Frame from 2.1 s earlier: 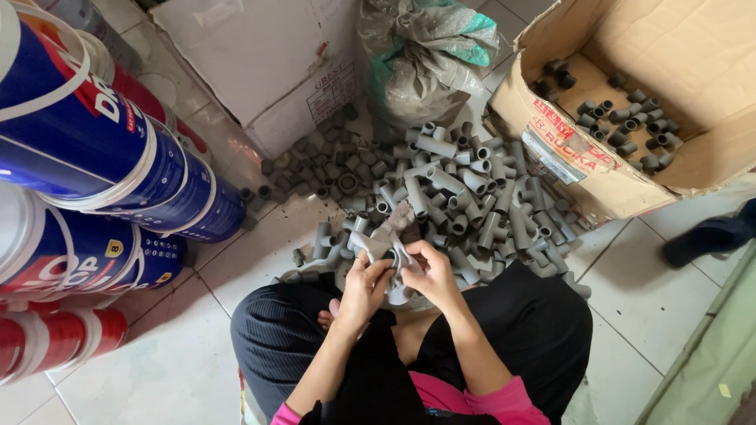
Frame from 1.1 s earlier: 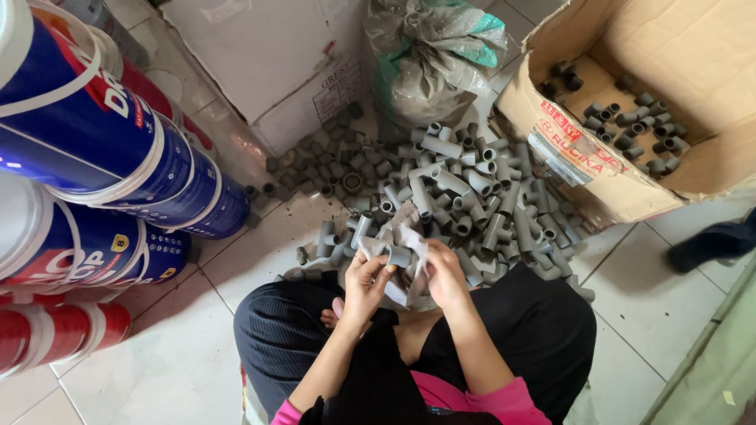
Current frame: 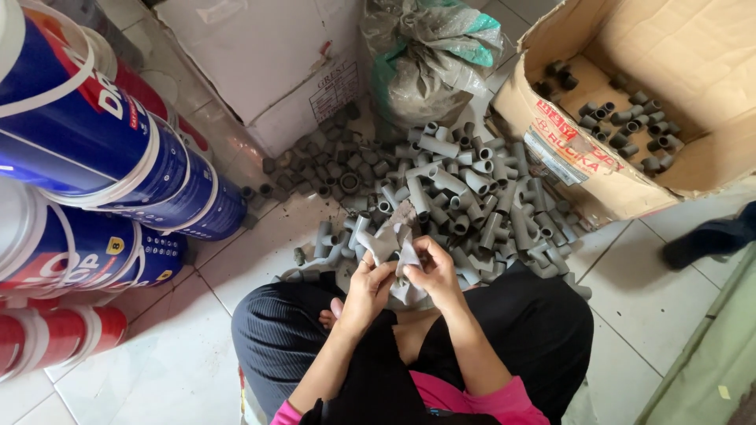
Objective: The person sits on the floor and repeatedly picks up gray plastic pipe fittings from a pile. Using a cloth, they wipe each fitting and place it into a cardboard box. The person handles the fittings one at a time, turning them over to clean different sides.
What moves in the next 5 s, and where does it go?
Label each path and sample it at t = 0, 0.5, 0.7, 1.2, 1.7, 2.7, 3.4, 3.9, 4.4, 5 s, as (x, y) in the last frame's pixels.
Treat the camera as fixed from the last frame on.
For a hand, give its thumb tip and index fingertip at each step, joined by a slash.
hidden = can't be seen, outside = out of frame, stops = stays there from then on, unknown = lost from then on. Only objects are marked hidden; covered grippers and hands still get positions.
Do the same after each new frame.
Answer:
white cloth: (391, 250) (394, 254) (394, 255) (412, 259) (393, 251) (417, 267) (412, 272) (412, 255) (403, 300) (393, 294)
gray plastic pipe fitting: (392, 264) (398, 271) (400, 269) (409, 269) (391, 264) (410, 265) (413, 259) (395, 267) (384, 273) (394, 253)
left hand: (396, 272)/(404, 268) (400, 275)/(409, 271) (396, 274)/(403, 271) (404, 276)/(407, 275) (399, 267)/(400, 269) (415, 279)/(415, 264) (402, 268)/(404, 247) (407, 278)/(394, 254) (398, 284)/(393, 264) (394, 261)/(392, 231)
right hand: (403, 268)/(408, 255) (403, 271)/(411, 259) (408, 262)/(409, 256) (417, 228)/(410, 232) (407, 251)/(408, 259) (436, 239)/(417, 251) (418, 254)/(415, 249) (433, 241)/(415, 234) (389, 291)/(398, 293) (390, 273)/(389, 273)

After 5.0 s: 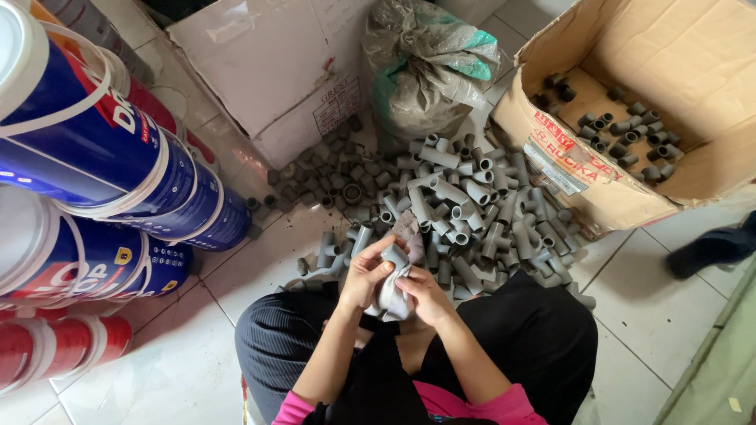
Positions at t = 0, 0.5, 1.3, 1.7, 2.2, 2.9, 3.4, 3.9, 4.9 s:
white cloth: (393, 297) (391, 287) (408, 296) (451, 256) (511, 222) (637, 199) stops
small brownish-gray rag: (406, 233) (406, 233) (406, 233) (406, 233) (406, 233) (406, 233) (393, 233) (406, 253) (408, 256)
left hand: (395, 265)/(392, 236) (403, 266)/(383, 243) (404, 274)/(399, 250) (364, 251)/(359, 235) (366, 252)/(370, 242) (328, 251)/(326, 241) (333, 253)/(330, 246) (271, 232)/(266, 225) (402, 268)/(394, 251)
right hand: (390, 278)/(389, 277) (400, 271)/(400, 276) (395, 274)/(406, 252) (493, 218)/(504, 213) (551, 181)/(558, 176) (558, 175)/(580, 171) (408, 250)/(412, 245) (432, 242)/(434, 238) (407, 259)/(405, 250)

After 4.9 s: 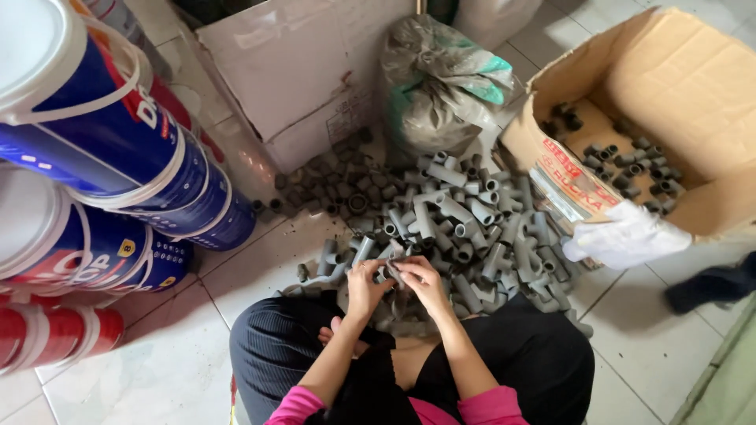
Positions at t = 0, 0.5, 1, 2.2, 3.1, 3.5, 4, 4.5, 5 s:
small brownish-gray rag: (398, 269) (405, 285) (401, 280) (412, 278) (415, 276) (411, 265) (408, 270) (411, 280) (408, 280)
gray plastic pipe fitting: (384, 272) (392, 279) (392, 269) (399, 274) (397, 280) (398, 270) (397, 271) (397, 282) (400, 277)
left hand: (392, 281)/(386, 263) (397, 288)/(396, 270) (400, 282)/(392, 264) (408, 289)/(406, 271) (406, 288)/(406, 273) (402, 279)/(394, 267) (403, 282)/(393, 264) (412, 292)/(404, 274) (404, 283)/(400, 268)
right hand: (398, 272)/(396, 263) (394, 275)/(401, 271) (407, 268)/(406, 264) (405, 275)/(415, 260) (407, 276)/(418, 254) (412, 270)/(418, 254) (403, 277)/(412, 257) (407, 267)/(411, 265) (408, 270)/(411, 264)

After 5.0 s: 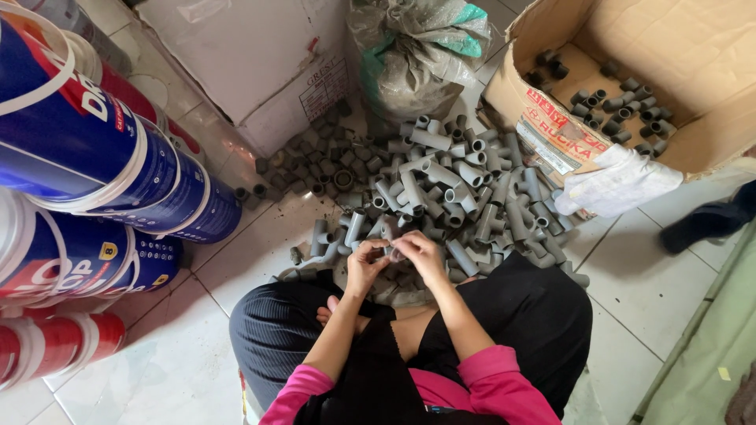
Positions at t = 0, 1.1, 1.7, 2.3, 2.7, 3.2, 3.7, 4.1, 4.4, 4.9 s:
small brownish-gray rag: (398, 254) (406, 244) (393, 263) (386, 264) (388, 271) (388, 258) (387, 246) (409, 235) (405, 235) (391, 242)
gray plastic pipe fitting: (387, 251) (378, 244) (380, 247) (376, 245) (381, 243) (377, 244) hidden hidden hidden (373, 243)
left hand: (392, 257)/(386, 243) (381, 247)/(374, 232) (382, 247)/(376, 233) (378, 245)/(370, 240) (382, 248)/(377, 229) (382, 246)/(374, 233) (362, 241)/(350, 234) (377, 263)/(375, 244) (376, 266)/(377, 248) (379, 249)/(371, 231)
right hand: (395, 244)/(397, 237) (404, 241)/(410, 237) (380, 261)/(380, 250) (388, 255)/(382, 254) (382, 255)/(386, 243) (393, 252)/(385, 252) (401, 249)/(389, 244) (419, 242)/(413, 225) (413, 244)/(408, 228) (390, 251)/(389, 236)

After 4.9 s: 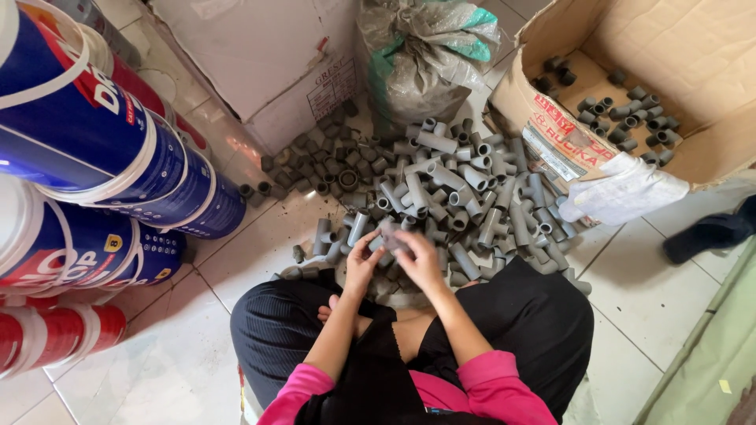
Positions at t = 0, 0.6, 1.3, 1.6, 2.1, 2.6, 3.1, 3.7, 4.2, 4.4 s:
small brownish-gray rag: (396, 242) (397, 269) (392, 260) (388, 254) (386, 242) (398, 241) (390, 236) (384, 245) (389, 252) (392, 244)
gray plastic pipe fitting: (378, 242) (378, 253) (382, 259) (382, 254) (392, 248) hidden hidden hidden hidden hidden
left hand: (384, 248)/(376, 230) (376, 255)/(375, 254) (373, 254)/(383, 249) (374, 249)/(384, 244) (389, 258)/(387, 247) (386, 248)/(382, 240) (378, 252)/(375, 247) (394, 265)/(380, 248) (386, 261)/(384, 251) (344, 247)/(338, 239)
right hand: (395, 251)/(394, 236) (396, 246)/(392, 239) (394, 248)/(386, 241) (387, 263)/(379, 238) (398, 249)/(403, 234) (497, 188)/(510, 175) (406, 245)/(413, 237) (399, 246)/(397, 239) (396, 255)/(395, 246) (404, 247)/(408, 247)

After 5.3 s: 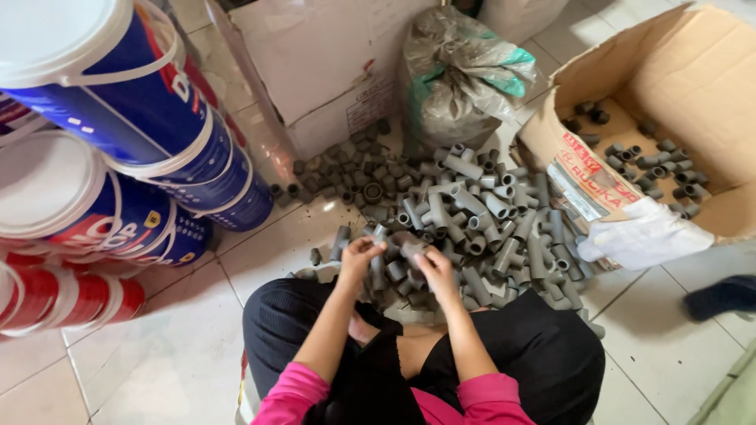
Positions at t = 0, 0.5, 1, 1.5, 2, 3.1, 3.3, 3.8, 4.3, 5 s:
small brownish-gray rag: (410, 248) (409, 265) (399, 272) (404, 271) (400, 274) (405, 275) (401, 277) (405, 277) stops
gray plastic pipe fitting: (378, 237) (400, 255) (404, 249) (407, 248) (402, 254) (409, 252) stops
left hand: (386, 244)/(378, 240) (403, 250)/(399, 248) (403, 248)/(404, 233) (401, 251)/(398, 239) (404, 255)/(397, 245) (403, 251)/(403, 237) (402, 253)/(400, 242) (404, 253)/(405, 239) stops
right hand: (415, 257)/(416, 257) (399, 268)/(403, 269) (402, 261)/(400, 257) (403, 264)/(403, 258) (406, 269)/(400, 263) (404, 263)/(402, 258) (401, 268)/(401, 264) (404, 265)/(402, 264) (406, 263)/(405, 259) (405, 266)/(407, 257)

